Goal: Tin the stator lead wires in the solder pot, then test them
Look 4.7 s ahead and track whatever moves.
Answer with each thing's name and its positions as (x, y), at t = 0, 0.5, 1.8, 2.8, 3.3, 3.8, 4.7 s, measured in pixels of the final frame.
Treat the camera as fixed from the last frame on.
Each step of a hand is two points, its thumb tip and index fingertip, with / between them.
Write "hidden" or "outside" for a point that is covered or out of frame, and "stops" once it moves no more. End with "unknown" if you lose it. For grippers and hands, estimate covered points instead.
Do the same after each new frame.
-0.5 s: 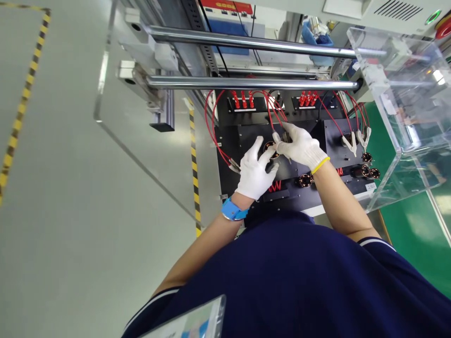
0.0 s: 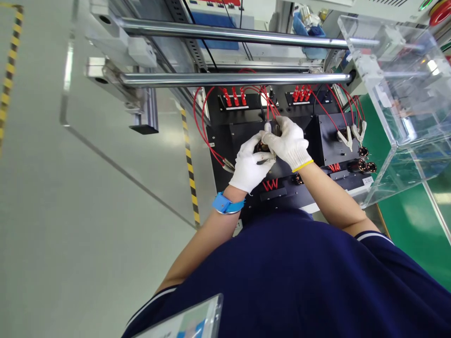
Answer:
white test clip with red leads: hidden hidden hidden (283, 149) (281, 152) (281, 148) (284, 140)
white test clip with red leads: (228, 166) (228, 166) (228, 166) (228, 166) (228, 166) (228, 166) (235, 159)
left hand: (271, 159)/(273, 156) (266, 160)/(273, 153) (270, 158)/(270, 159) (271, 156)/(270, 156) (271, 156)/(271, 158) (236, 167)/(213, 159) (232, 142)/(226, 145)

